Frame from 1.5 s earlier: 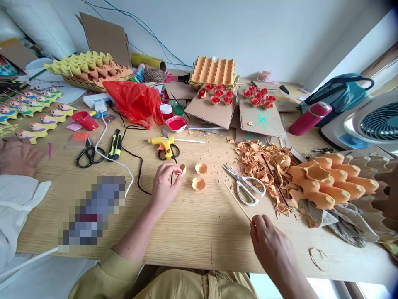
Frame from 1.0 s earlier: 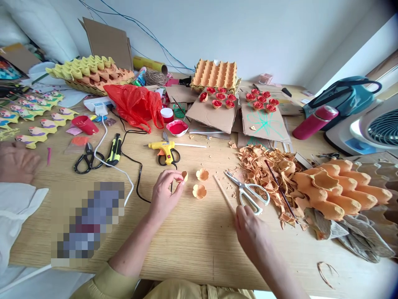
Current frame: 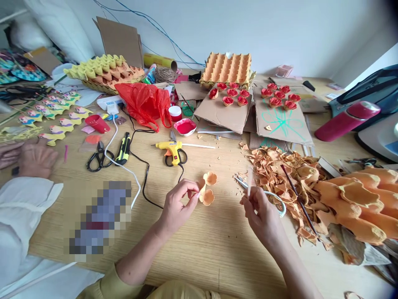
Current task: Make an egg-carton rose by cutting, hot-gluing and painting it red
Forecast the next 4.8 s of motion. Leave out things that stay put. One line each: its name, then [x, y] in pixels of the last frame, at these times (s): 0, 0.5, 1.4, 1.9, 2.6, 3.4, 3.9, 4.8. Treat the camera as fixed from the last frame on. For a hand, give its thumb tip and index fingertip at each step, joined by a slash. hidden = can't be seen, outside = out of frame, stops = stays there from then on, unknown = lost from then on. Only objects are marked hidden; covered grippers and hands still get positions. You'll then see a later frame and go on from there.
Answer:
orange egg-carton petal cup: [203, 192] [206, 194] [230, 206] [210, 199] [207, 202] [207, 189] [211, 188] [222, 194]
thin wooden stick: [249, 184] [256, 180] [231, 188] [238, 186] [235, 200] [247, 198] [251, 210] [257, 210]
left hand: [197, 191]/[198, 195] [208, 207]/[212, 212] [229, 213]/[230, 199] [217, 199]/[219, 192] [215, 196]/[212, 195] [211, 187]/[216, 187] [217, 190]/[219, 183] [226, 196]/[224, 188]
right hand: [244, 198]/[244, 200] [251, 193]/[243, 191] [230, 201]/[230, 208] [240, 197]/[235, 195] [238, 206]/[229, 196] [239, 195]/[230, 189] [229, 198]/[226, 201] [231, 197]/[225, 191]

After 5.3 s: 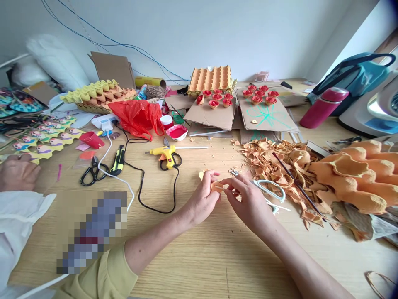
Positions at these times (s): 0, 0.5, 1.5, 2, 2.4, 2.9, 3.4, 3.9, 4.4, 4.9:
orange egg-carton petal cup: [217, 186] [212, 182] [215, 186] [218, 186] [220, 188] [219, 188] [213, 183] [222, 189] [222, 180] [218, 174]
thin wooden stick: [254, 197] [252, 193] [255, 195] [253, 198] [257, 200] [257, 198] [252, 190] [249, 197] [282, 199] [320, 215]
left hand: [220, 191]/[221, 177] [215, 185]/[218, 175] [220, 186]/[224, 183] [211, 187]/[221, 180] [213, 188]/[223, 179] [216, 189]/[224, 182] [219, 181]/[219, 176] [220, 173]/[224, 183] [221, 178]/[216, 180] [219, 182]/[216, 174]
right hand: [228, 189]/[220, 185] [233, 182]/[226, 181] [235, 185]/[230, 186] [227, 189]/[221, 184] [227, 189]/[220, 187] [228, 189]/[221, 190] [235, 185]/[229, 182] [232, 191]/[233, 199] [250, 182]/[249, 185] [260, 190]/[261, 186]

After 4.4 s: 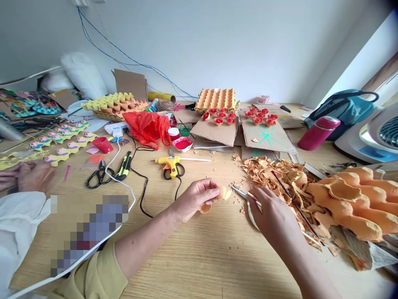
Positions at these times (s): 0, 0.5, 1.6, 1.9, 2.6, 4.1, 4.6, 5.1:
orange egg-carton petal cup: [223, 194] [220, 187] [221, 191] [219, 188] [216, 188] [207, 174] [217, 190] [216, 185]
thin wooden stick: [280, 218] [318, 238] [320, 235] [320, 232] hidden hidden hidden hidden
left hand: [223, 191]/[217, 193] [220, 195]/[218, 187] [224, 197]/[220, 187] [225, 192]/[218, 190] [220, 188]/[216, 190] [210, 177]/[209, 179] [216, 188]/[215, 191] [216, 185]/[214, 188]
right hand: [250, 198]/[249, 201] [259, 207]/[261, 204] [256, 210]/[262, 208] [259, 206]/[263, 207] [242, 204]/[248, 220] [237, 204]/[237, 210] [242, 205]/[237, 214] [235, 215]/[238, 216]

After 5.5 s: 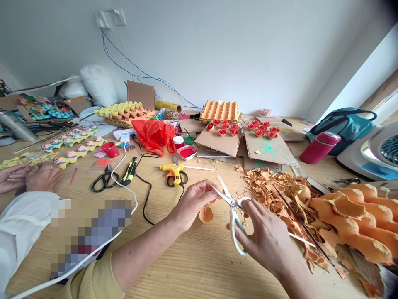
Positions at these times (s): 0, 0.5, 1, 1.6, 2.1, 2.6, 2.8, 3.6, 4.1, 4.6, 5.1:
orange egg-carton petal cup: [213, 199] [213, 197] [212, 199] [211, 197] [209, 197] [208, 198] [208, 198] [206, 200] [209, 196] [216, 195] [221, 193]
thin wooden stick: [295, 238] [292, 236] [292, 234] [288, 229] [288, 228] [287, 227] [290, 228] [290, 224] [300, 237] [313, 247] [317, 253]
white-handled scissors: [235, 208] [235, 209] [235, 211] [236, 214] [236, 214] [237, 217] [237, 217] [236, 219] [244, 206] [247, 205] [248, 211]
left hand: [222, 191]/[221, 195] [227, 196]/[228, 196] [230, 200]/[229, 200] [230, 201]/[229, 203] [229, 204]/[228, 206] [228, 206]/[224, 208] [225, 206]/[223, 208] [216, 208]/[222, 212] [218, 201]/[218, 203] [216, 193]/[215, 193] [221, 195]/[216, 194]
right hand: [232, 221]/[240, 215] [230, 223]/[238, 216] [229, 224]/[240, 217] [233, 227]/[244, 227] [231, 229]/[244, 229] [233, 232]/[246, 235] [234, 232]/[246, 233] [234, 235]/[244, 234] [239, 217]/[251, 223] [246, 212]/[256, 221] [253, 214]/[257, 219]

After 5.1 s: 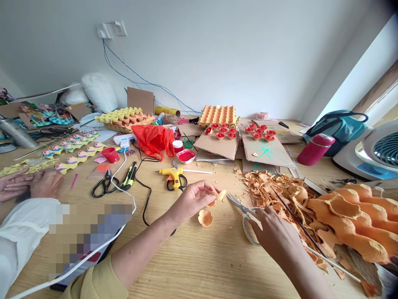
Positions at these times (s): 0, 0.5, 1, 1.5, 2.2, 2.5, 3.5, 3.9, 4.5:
orange egg-carton petal cup: [219, 196] [230, 210] [231, 220] [226, 216] [226, 223] [224, 226] [223, 229] [220, 226] [219, 227]
thin wooden stick: [315, 253] [268, 226] [270, 231] [266, 227] [269, 234] [265, 236] [261, 234] [258, 232] [264, 232]
left hand: [219, 197]/[215, 197] [223, 219]/[228, 222] [230, 235]/[230, 208] [222, 221]/[229, 210] [226, 229]/[231, 216] [221, 227]/[230, 220] [225, 229]/[228, 220] [221, 225]/[225, 217] [227, 223]/[223, 226]
right hand: [252, 216]/[256, 221] [245, 210]/[236, 208] [239, 217]/[230, 217] [239, 218]/[229, 214] [236, 223]/[228, 221] [232, 227]/[226, 227] [229, 229]/[226, 235] [229, 226]/[224, 227] [229, 225]/[225, 229]

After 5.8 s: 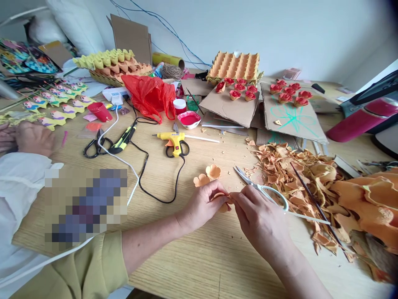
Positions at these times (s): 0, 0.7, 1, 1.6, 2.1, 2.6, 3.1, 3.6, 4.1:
thin wooden stick: [275, 209] [269, 207] [271, 209] [272, 209] [269, 210] [267, 209] [268, 208] [268, 207] [267, 204]

